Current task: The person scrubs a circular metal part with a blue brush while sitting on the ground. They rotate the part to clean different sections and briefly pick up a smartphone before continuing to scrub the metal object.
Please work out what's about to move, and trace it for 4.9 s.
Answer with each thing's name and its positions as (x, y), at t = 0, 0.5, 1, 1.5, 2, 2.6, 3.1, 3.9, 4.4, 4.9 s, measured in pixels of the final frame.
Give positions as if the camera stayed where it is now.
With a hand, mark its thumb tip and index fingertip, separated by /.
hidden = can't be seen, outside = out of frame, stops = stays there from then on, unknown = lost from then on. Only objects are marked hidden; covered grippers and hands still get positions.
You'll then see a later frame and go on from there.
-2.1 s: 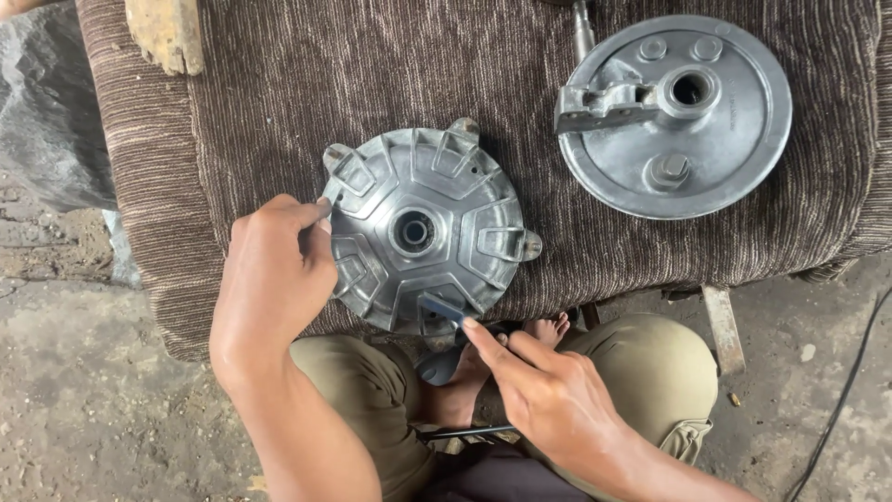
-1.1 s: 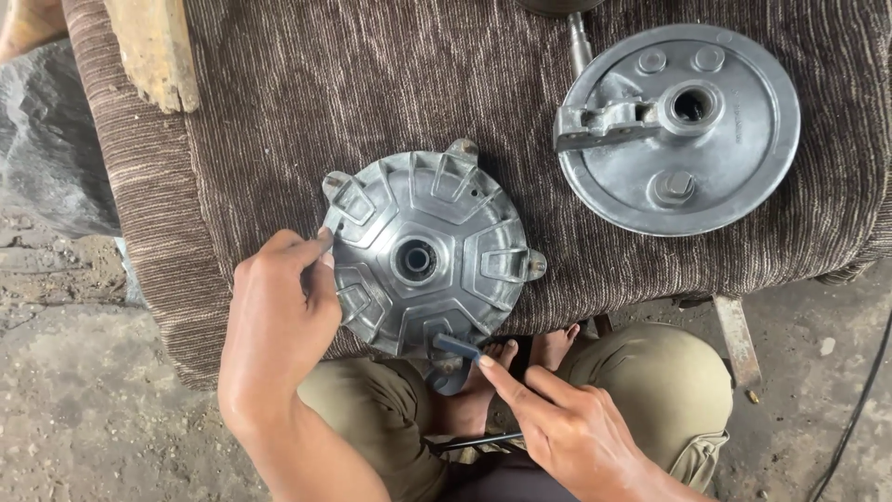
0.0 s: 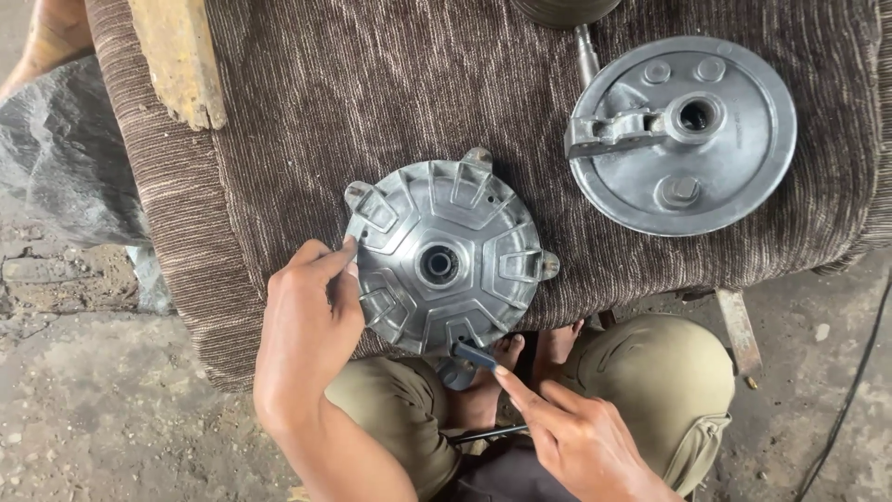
blue brush: (510, 378) (510, 351) (491, 353) (484, 353) (716, 301) (525, 355) (517, 326) (504, 323) (512, 348) (542, 362)
left hand: (347, 272)/(352, 237) (345, 267)/(350, 237) (342, 271)/(354, 246) (343, 278)/(362, 265) (339, 272)/(351, 245) (340, 274)/(355, 250) (336, 276)/(353, 257) (339, 273)/(352, 244) stops
right hand: (534, 405)/(505, 372) (522, 381)/(502, 339) (500, 376)/(476, 344) (507, 365)/(478, 334) (742, 302)/(706, 252) (530, 378)/(523, 330) (542, 353)/(530, 308) (507, 347)/(500, 293) (521, 379)/(511, 330) (550, 371)/(545, 349)

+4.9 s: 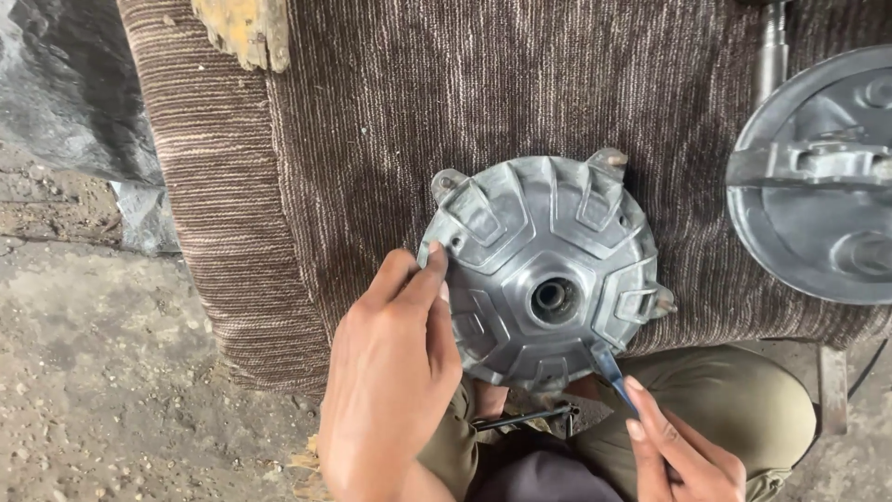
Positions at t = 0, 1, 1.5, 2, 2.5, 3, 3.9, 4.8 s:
blue brush: (631, 404) (623, 339) (622, 353) (626, 385) (633, 355) (639, 298) (695, 274) (718, 324)
left hand: (435, 294)/(439, 247) (425, 293)/(440, 267) (420, 290)/(438, 275) (423, 307)/(433, 279) (415, 282)/(411, 250) (451, 153)/(447, 129) (427, 231)/(416, 188) (429, 237)/(421, 197)
right hand: (640, 415)/(637, 390) (629, 369)/(621, 312) (628, 385)/(615, 333) (631, 420)/(620, 361) (642, 385)/(633, 320) (644, 331)/(618, 265) (637, 273)/(662, 284) (633, 330)/(650, 331)

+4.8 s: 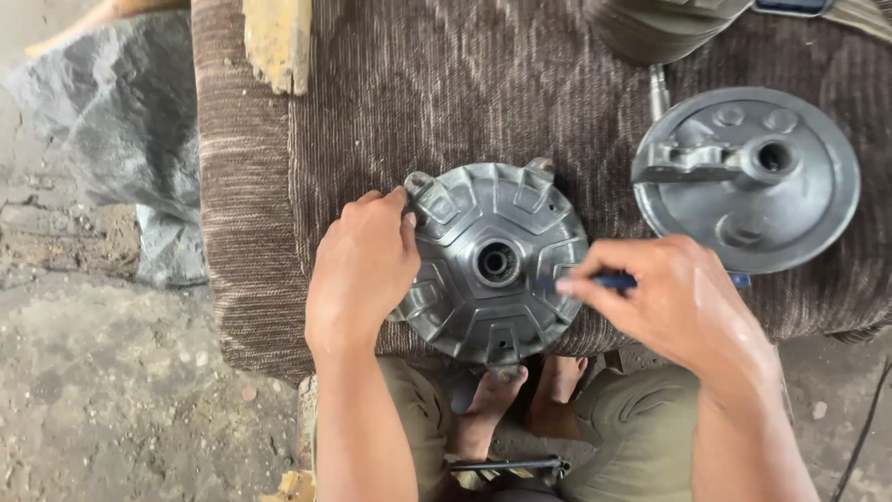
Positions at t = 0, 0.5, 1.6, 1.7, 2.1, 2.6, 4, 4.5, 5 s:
blue brush: (627, 282) (621, 296) (614, 302) (623, 278) (611, 301) (618, 304) (626, 291) (624, 294) (621, 298)
right hand: (562, 291)/(580, 297) (572, 298)/(574, 305) (563, 295)/(565, 304) (565, 290)/(567, 296) (564, 300)/(566, 309) stops

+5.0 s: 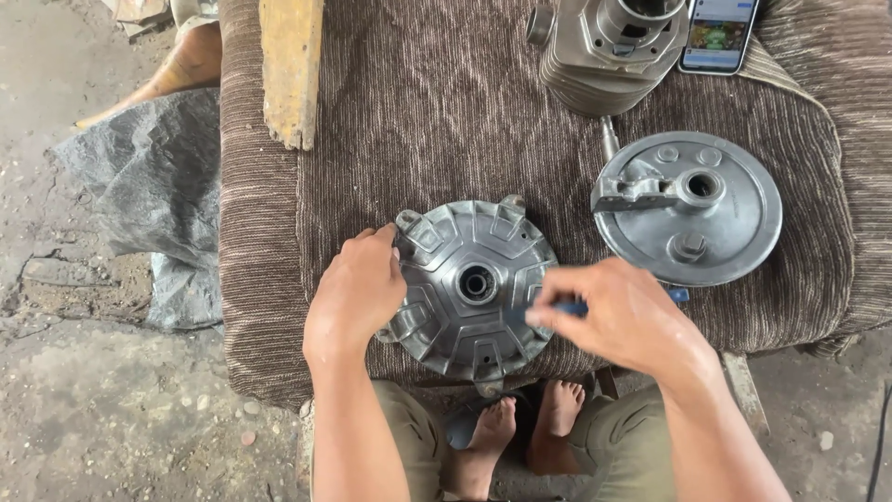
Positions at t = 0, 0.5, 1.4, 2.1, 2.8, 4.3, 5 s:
blue brush: (585, 308) (582, 310) (554, 324) (536, 343) (536, 343) (549, 324) (565, 321)
left hand: (384, 257)/(387, 235) (384, 257)/(387, 235) (387, 259)/(388, 234) (386, 259)/(384, 227) (384, 260)/(383, 228) (347, 240)/(266, 209) (363, 255)/(296, 220)
right hand: (537, 311)/(542, 317) (536, 314)/(542, 323) (500, 334)/(510, 341) (479, 352)/(493, 351) (482, 359)/(499, 351) (497, 333)/(507, 333) (520, 330)/(526, 335)

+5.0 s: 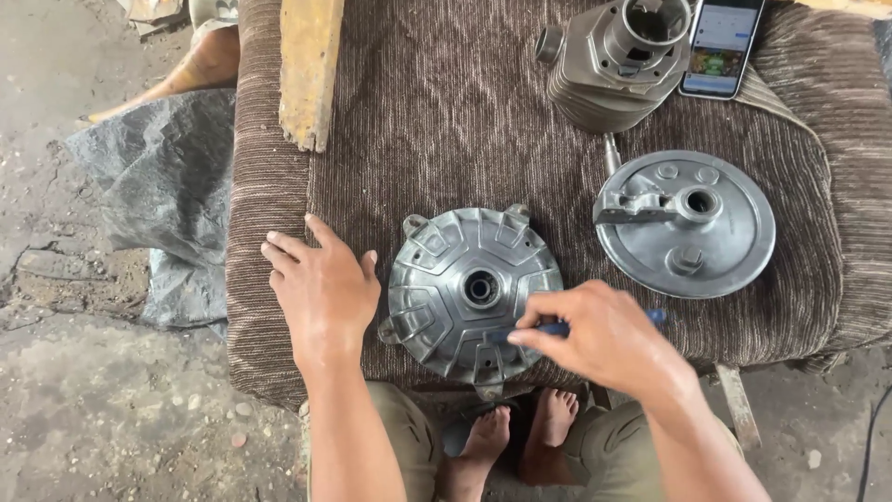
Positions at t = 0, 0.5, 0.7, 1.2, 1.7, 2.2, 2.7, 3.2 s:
blue brush: (569, 328) (610, 298) (585, 290) (596, 273) (587, 275) (581, 273) (582, 268) (587, 262)
right hand: (524, 336)/(529, 341) (560, 298)/(563, 301) (544, 283)/(549, 286) (551, 250)/(561, 257) (540, 257)/(549, 263) (532, 252)/(539, 257) stops

